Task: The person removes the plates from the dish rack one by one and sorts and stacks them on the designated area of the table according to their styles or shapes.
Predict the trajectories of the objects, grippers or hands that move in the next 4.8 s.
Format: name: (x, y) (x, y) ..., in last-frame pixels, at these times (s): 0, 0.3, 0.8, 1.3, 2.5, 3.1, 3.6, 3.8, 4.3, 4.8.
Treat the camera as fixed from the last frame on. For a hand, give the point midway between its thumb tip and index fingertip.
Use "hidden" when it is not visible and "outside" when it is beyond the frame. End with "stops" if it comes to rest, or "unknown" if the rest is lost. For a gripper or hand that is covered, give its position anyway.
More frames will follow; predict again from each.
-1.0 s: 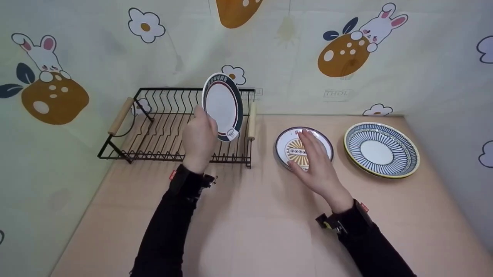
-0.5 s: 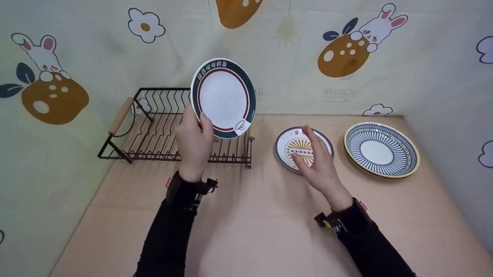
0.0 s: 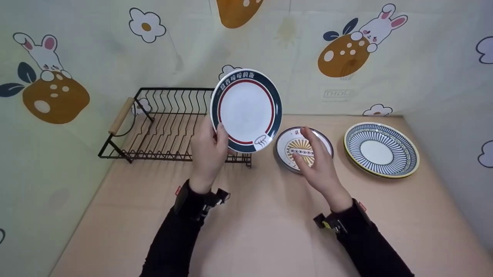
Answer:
white plate with dark green rim and red ring: (246, 111) (256, 119) (269, 128) (276, 131) (292, 136) (302, 140) (307, 142) (309, 144) (309, 148) (310, 152)
left hand: (220, 121) (229, 127) (239, 136) (246, 139) (255, 148) (243, 152) (235, 156) (232, 157) (226, 159) (221, 160)
right hand: (296, 142) (297, 143) (297, 143) (303, 144) (319, 147) (328, 149) (332, 152) (332, 154) (333, 157) (333, 160)

